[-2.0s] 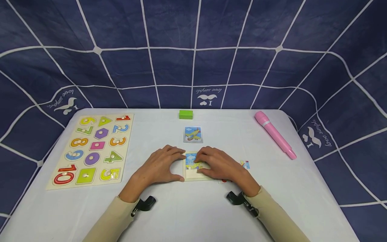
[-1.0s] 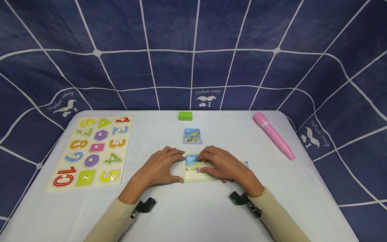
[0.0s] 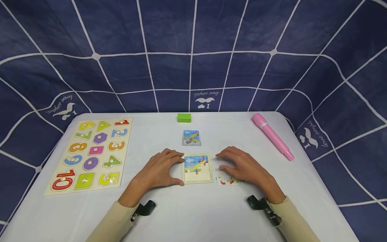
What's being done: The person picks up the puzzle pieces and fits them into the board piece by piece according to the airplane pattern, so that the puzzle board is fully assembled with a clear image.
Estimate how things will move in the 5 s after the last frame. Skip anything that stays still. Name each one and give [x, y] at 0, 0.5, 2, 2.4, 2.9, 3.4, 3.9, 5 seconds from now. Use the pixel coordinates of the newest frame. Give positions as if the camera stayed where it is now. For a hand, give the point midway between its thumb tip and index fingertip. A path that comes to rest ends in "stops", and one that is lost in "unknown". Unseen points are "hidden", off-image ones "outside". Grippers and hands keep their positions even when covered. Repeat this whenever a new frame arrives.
blue and white puzzle piece: hidden hidden [244, 167] [243, 166] [237, 164] [228, 165] [220, 165] [206, 167]
right hand: [217, 165] [226, 164] [244, 169] [244, 169] [239, 168] [229, 168] [220, 169] [205, 171]

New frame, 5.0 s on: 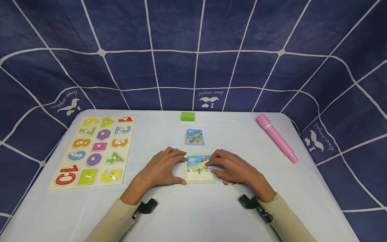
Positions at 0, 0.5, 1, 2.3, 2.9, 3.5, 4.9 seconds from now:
left hand: [184, 174] [184, 173] [184, 174] [184, 174] [184, 174] [184, 173] [198, 179]
right hand: [208, 171] [206, 170] [206, 172] [206, 172] [206, 171] [220, 169] [221, 184]

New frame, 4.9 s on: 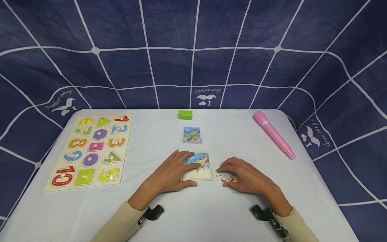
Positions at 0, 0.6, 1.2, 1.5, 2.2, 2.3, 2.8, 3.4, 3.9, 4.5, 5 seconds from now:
white puzzle piece with red airplane nose: [222, 179] [222, 178] [220, 177] [212, 175] [197, 173] [195, 174] [190, 175] stops
left hand: [196, 178] [189, 176] [183, 173] stops
right hand: [219, 181] [219, 181] [217, 180] [209, 178] [194, 176] [192, 177] [188, 178] [187, 178] [189, 177] [203, 173] [217, 171]

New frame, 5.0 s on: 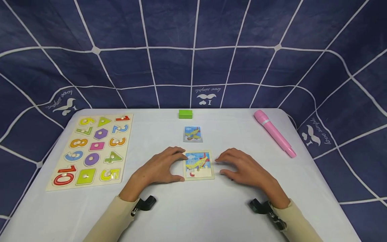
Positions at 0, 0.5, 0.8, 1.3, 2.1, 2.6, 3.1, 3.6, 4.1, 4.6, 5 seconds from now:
puzzle piece with yellow and red patches: hidden [232, 177] [232, 177] [234, 177] [228, 175] [217, 172] [209, 171] [203, 172] [199, 173] stops
right hand: [217, 170] [224, 172] [228, 176] [233, 180] [228, 179] [215, 175] [207, 175] [200, 175] [197, 178] stops

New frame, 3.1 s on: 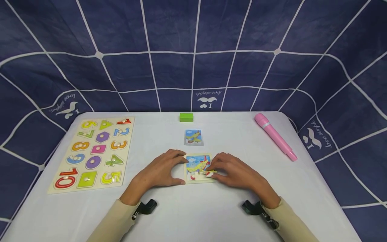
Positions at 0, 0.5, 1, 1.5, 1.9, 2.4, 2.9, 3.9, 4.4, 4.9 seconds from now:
puzzle piece with yellow and red patches: [209, 173] [204, 175] [199, 176] stops
puzzle piece with yellow wing tip: [244, 177] [244, 177] [244, 177] [244, 177] [244, 177] hidden hidden [245, 178] [245, 178] [236, 176]
right hand: [208, 177] [201, 178] [198, 181] [196, 181] [197, 182] [206, 181] [221, 177] [241, 182] [244, 181] [235, 180]

